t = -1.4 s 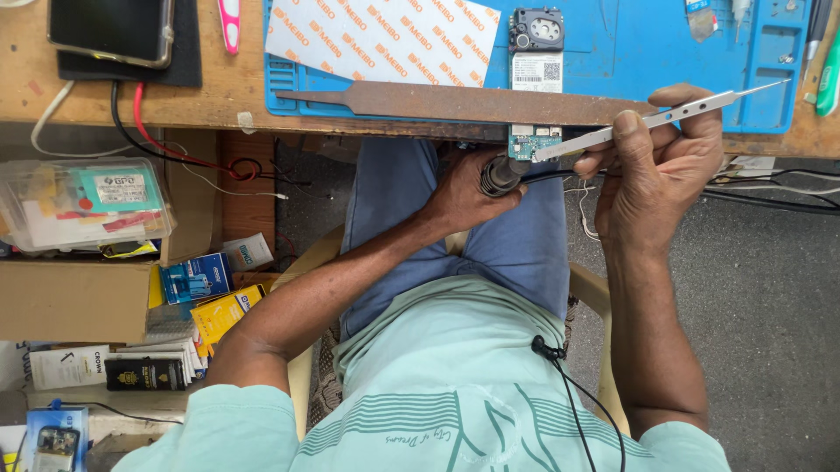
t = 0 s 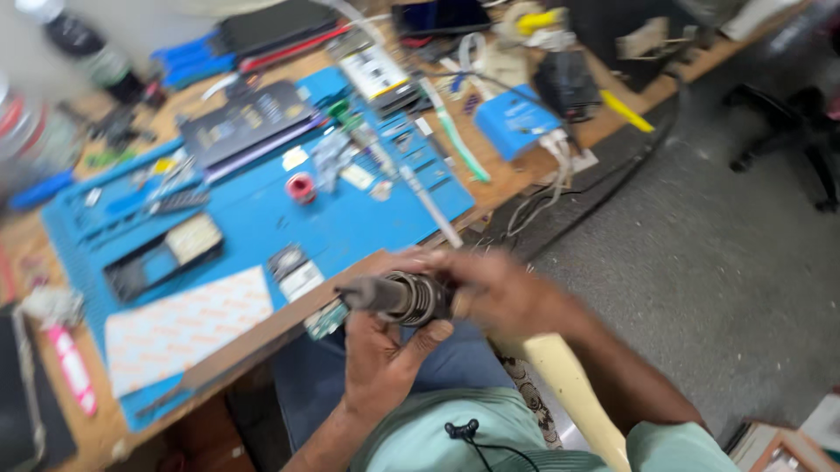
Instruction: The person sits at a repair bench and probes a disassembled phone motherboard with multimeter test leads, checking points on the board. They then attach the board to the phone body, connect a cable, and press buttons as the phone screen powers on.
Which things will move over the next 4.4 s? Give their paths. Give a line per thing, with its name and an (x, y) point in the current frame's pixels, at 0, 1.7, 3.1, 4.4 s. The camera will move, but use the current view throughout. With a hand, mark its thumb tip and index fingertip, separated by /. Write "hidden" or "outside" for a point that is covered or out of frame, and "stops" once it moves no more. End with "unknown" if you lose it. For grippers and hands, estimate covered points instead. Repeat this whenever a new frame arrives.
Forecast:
phone motherboard: (306, 291) (306, 291) (305, 279) (310, 251)
rusty flat metal file: (282, 324) (331, 276) (196, 329) (172, 337)
left hand: (457, 322)/(425, 253) (306, 320)/(279, 276) (152, 397)/(129, 367) (276, 270)/(252, 240)
right hand: (457, 286)/(439, 244) (531, 164)/(531, 154) (315, 289)/(270, 265) (416, 204)/(419, 199)

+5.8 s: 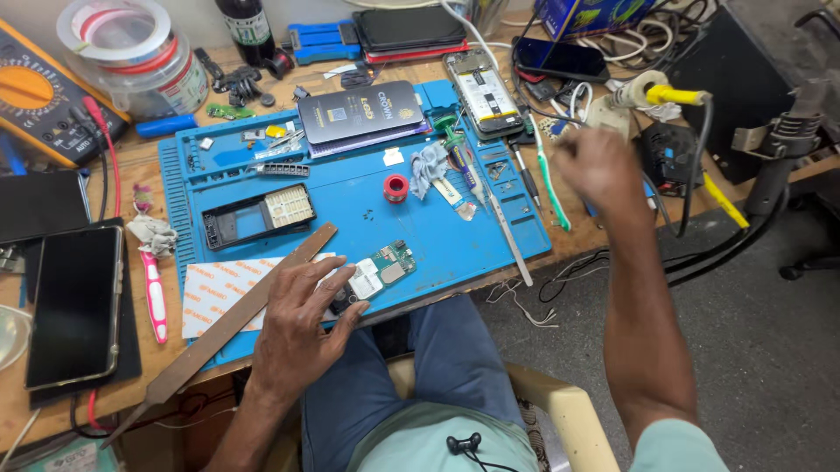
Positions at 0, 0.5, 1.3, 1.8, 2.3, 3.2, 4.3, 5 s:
phone motherboard: (370, 277) (365, 312) (365, 312) (365, 312) (365, 312) (365, 312) (393, 303) (389, 299)
green and white toothbrush: (547, 173) (388, 194) outside outside outside (25, 396) (458, 293) (457, 284)
left hand: (364, 309)/(353, 268) (95, 377)/outside outside outside outside outside (393, 324)/(389, 269) (387, 319)/(383, 267)
right hand: (561, 150)/(558, 137) (452, 186)/(447, 174) outside outside outside outside/(22, 450) (487, 322)/(461, 293) (492, 317)/(459, 288)

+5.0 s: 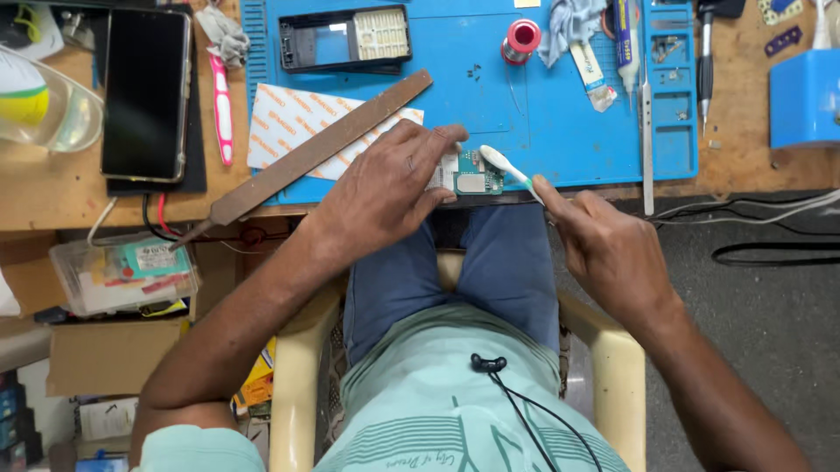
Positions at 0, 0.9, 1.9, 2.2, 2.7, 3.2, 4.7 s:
phone motherboard: (457, 173) (446, 198) (440, 201) (437, 210) (441, 212) (443, 211) (452, 193)
green and white toothbrush: (530, 186) (549, 214) (522, 220) (499, 204) (561, 232) (589, 213) (588, 203)
left hand: (447, 196)/(459, 131) (441, 224)/(456, 158) (447, 230)/(439, 164) (450, 232)/(441, 163) (448, 236)/(441, 176) (447, 236)/(445, 177) (443, 219)/(444, 164)
right hand: (568, 230)/(542, 186) (574, 255)/(552, 210) (534, 259)/(521, 201) (521, 259)/(503, 207) (587, 273)/(567, 223) (599, 257)/(577, 220) (602, 228)/(591, 189)

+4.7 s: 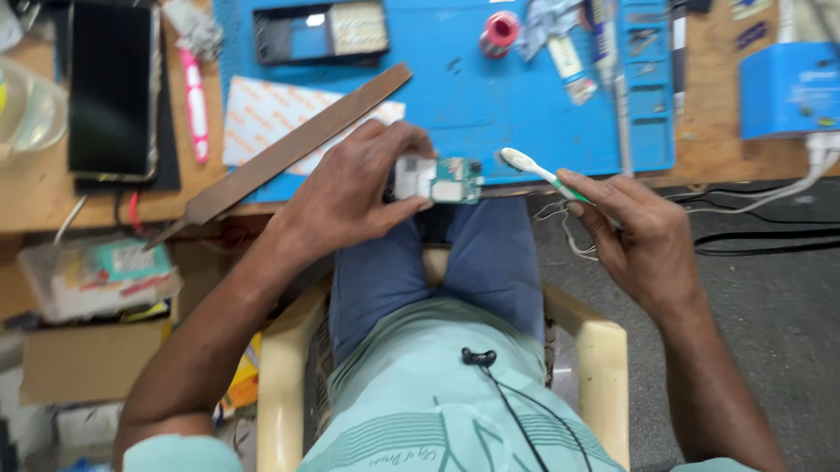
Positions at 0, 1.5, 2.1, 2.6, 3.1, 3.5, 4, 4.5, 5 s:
phone motherboard: (430, 180) (425, 172) (441, 167) (450, 171) (467, 190) (470, 172) (472, 157) (370, 119) (389, 234)
steel tweezers: (622, 118) (622, 118) (631, 96) (749, 153) (691, 139) (655, 101) (651, 109) (591, 92) (589, 114)
green and white toothbrush: (564, 189) (656, 149) (640, 99) stops
left hand: (424, 206)/(422, 152) (421, 197)/(416, 143) (433, 206)/(436, 161) (416, 206)/(439, 173) (438, 208)/(468, 189) (450, 189)/(475, 165) (456, 164)/(469, 149) (333, 90)/(355, 62) (356, 211)/(412, 167)
right hand: (576, 212)/(564, 174) (655, 184)/(645, 153) (630, 155)/(633, 120) (769, 200)/(774, 179) (634, 119)/(638, 121) (611, 83)/(620, 86) (610, 96)/(613, 95) (581, 110)/(616, 65) (735, 249)/(729, 247)

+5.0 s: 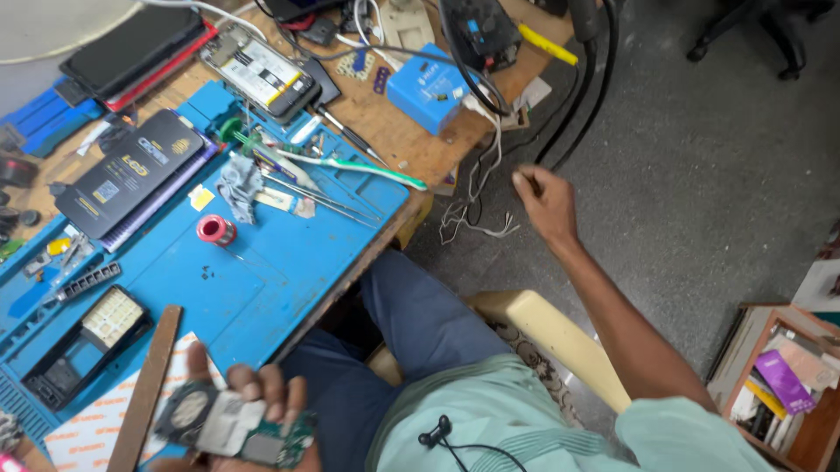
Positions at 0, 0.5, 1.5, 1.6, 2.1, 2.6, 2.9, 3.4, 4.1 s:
phone motherboard: (234, 426) (418, 333) (321, 344) (341, 362) (364, 462) outside (333, 418) (273, 409) (243, 372)
white multi-head charging cable: (479, 216) (476, 225) (564, 274) (559, 308) (438, 265) (368, 281) (403, 264) (426, 274) (406, 276)
left hand: (181, 443)/(213, 362) (456, 341)/(452, 303) (338, 340)/(343, 315) (375, 361)/(362, 335) outside/(403, 430) outside/(301, 451) (374, 419)/(360, 386) (240, 401)/(271, 372) (162, 395)/(219, 346)
right hand: (514, 173)/(515, 173) (464, 272)/(452, 275) (785, 240)/(781, 229) (739, 251)/(733, 234) (125, 63)/outside unknown

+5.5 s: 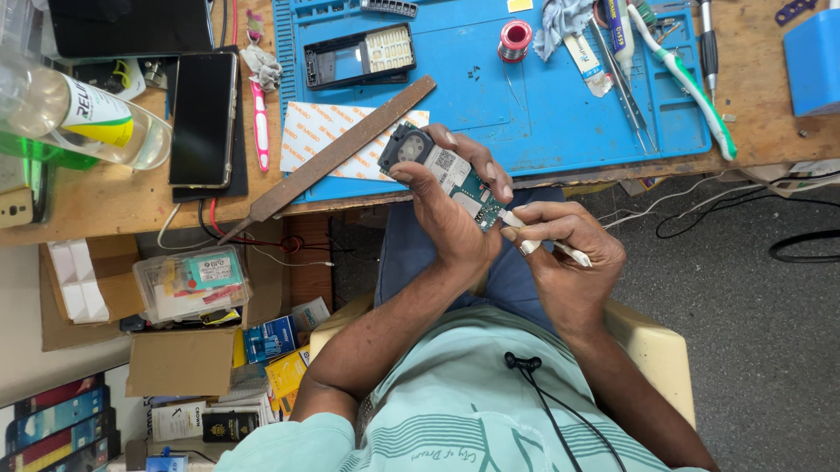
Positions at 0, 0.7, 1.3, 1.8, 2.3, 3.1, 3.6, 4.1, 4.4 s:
phone motherboard: (442, 176) (486, 144) (510, 132) (482, 103) (486, 94) (481, 106) (489, 108) (407, 137) (333, 127)
white multi-head charging cable: (541, 241) (531, 243) (518, 236) (495, 214) (495, 206) (507, 210) (511, 217) (522, 211) (509, 208)
left hand: (394, 172)/(453, 147) (471, 126)/(485, 114) (497, 170)/(501, 137) (473, 135)/(477, 115) (473, 125)/(477, 106) (463, 37)/(470, 30) (452, 81)/(447, 45) (396, 138)/(399, 97) (309, 135)/(306, 82)
right hand: (512, 231)/(520, 229) (518, 212)/(525, 179) (513, 177)/(515, 169) (497, 139)/(491, 147) (494, 145)/(490, 135) (497, 154)/(498, 151) (502, 155)/(502, 143) (530, 205)/(554, 155) (506, 248)/(521, 199)

